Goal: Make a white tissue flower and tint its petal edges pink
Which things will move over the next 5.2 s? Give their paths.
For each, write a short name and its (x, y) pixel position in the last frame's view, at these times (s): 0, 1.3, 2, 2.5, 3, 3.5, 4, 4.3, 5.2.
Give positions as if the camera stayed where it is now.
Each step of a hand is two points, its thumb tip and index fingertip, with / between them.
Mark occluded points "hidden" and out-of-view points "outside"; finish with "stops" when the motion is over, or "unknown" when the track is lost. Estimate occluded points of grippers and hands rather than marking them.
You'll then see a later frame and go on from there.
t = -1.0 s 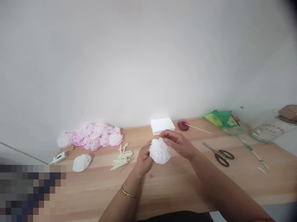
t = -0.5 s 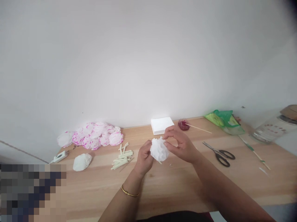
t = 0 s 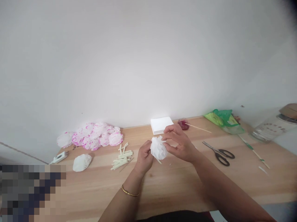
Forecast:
left hand: (157, 149)/(159, 153) (152, 146)/(157, 149) (153, 147)/(158, 143) (154, 148)/(159, 143) (153, 147)/(158, 143) (153, 148)/(158, 143) (153, 147)/(157, 143) (152, 147)/(157, 142) (155, 149)/(160, 144)

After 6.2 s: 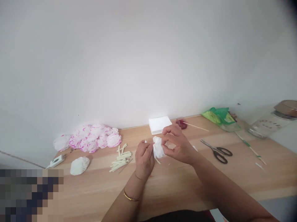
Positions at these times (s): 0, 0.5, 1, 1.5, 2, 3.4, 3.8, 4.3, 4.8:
white tissue flower: (158, 148) (158, 148) (158, 148) (159, 146) (159, 155) (157, 148) (157, 146) (159, 152) (161, 150)
left hand: (152, 149)/(157, 145) (153, 149)/(158, 145) (153, 149)/(158, 145) (153, 149)/(156, 142) (155, 147)/(158, 148) (151, 145)/(151, 147) (151, 148)/(153, 149) (148, 144)/(148, 139) (156, 149)/(159, 146)
right hand: (165, 144)/(164, 146) (165, 143)/(164, 145) (164, 143)/(163, 146) (164, 139)/(163, 143) (161, 145)/(162, 149) (164, 143)/(162, 145) (162, 146)/(157, 145) (162, 145)/(161, 146) (162, 144)/(161, 145)

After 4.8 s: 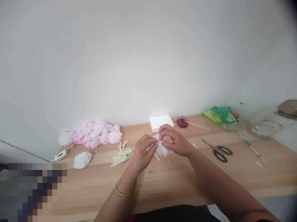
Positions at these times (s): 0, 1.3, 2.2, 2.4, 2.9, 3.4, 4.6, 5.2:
left hand: (156, 145)/(159, 142) (157, 146)/(160, 142) (154, 140)/(153, 142) (159, 145)/(158, 141) (154, 141)/(153, 141) (158, 145)/(157, 140) (149, 138)/(145, 130) (156, 147)/(160, 143)
right hand: (163, 141)/(161, 141) (165, 142)/(163, 142) (163, 142)/(163, 143) (163, 142)/(163, 141) (163, 143)/(161, 141) (162, 141)/(163, 141) (164, 134)/(161, 135) (162, 136)/(161, 137)

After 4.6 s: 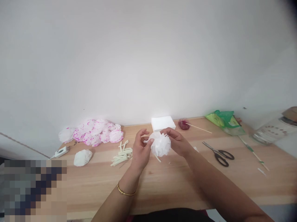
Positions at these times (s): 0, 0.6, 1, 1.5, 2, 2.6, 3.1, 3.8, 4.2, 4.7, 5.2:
white tissue flower: (161, 144) (167, 147) (165, 146) (150, 133) (153, 132) (153, 134) (152, 136) (154, 139) (156, 139) (155, 141) (148, 136)
left hand: (151, 139)/(147, 131) (157, 148)/(162, 144) (158, 148)/(163, 147) (152, 137)/(152, 137) (156, 138)/(155, 138) (157, 139)/(157, 142) (155, 141)/(154, 137) (154, 143)/(157, 141) (155, 144)/(158, 145) (152, 143)/(155, 146) (148, 138)/(152, 140)
right hand: (166, 136)/(163, 136) (164, 137)/(163, 138) (162, 137)/(162, 137) (164, 131)/(163, 132) (161, 138)/(158, 138) (159, 141)/(158, 140) (168, 133)/(166, 133) (166, 132)/(165, 133) (165, 141)/(163, 131) (158, 144)/(152, 136) (163, 134)/(160, 130)

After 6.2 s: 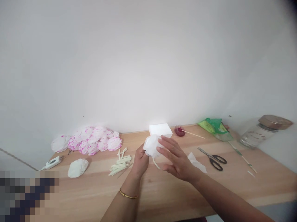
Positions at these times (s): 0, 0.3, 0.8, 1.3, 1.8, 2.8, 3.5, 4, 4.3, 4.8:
white tissue flower: (153, 146) (153, 146) (155, 145) (156, 146) (158, 148) (155, 147) (149, 142) (148, 141) stops
left hand: (153, 149)/(156, 144) (151, 148)/(156, 144) (148, 149)/(153, 153) (149, 150)/(153, 154) (151, 151)/(154, 155) (157, 149)/(157, 146) (150, 145)/(150, 139) (149, 143)/(149, 138) stops
right hand: (162, 169)/(156, 148) (158, 170)/(151, 150) (163, 142)/(159, 141) (165, 141)/(162, 144) (160, 142)/(161, 146) (170, 135)/(156, 130) (189, 135)/(189, 137) unknown

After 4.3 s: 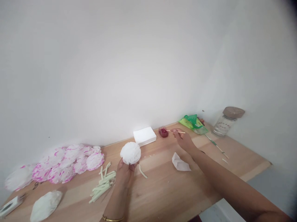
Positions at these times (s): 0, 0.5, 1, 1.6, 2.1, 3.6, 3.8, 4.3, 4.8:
white tissue flower: (130, 153) (129, 155) (130, 155) (132, 157) (128, 156) (140, 173) (140, 173) (129, 163) (121, 155)
pink-tipped wooden stick: (175, 131) (176, 135) (157, 152) (156, 146) (155, 151) (155, 163) (155, 163) (169, 156) (152, 147)
left hand: (130, 155)/(130, 149) (130, 156)/(130, 149) (131, 160)/(133, 153) (130, 161)/(135, 157) (130, 159)/(129, 150) (148, 172)/(149, 163) (148, 174)/(150, 163) (145, 164)/(141, 165) (133, 151)/(128, 152)
right hand: (175, 130)/(170, 132) (175, 134)/(173, 135) (165, 148)/(161, 149) (162, 144)/(157, 145) (164, 150)/(157, 150) (150, 175)/(156, 176) (150, 174)/(155, 175) (194, 172)/(166, 162) (158, 144)/(151, 145)

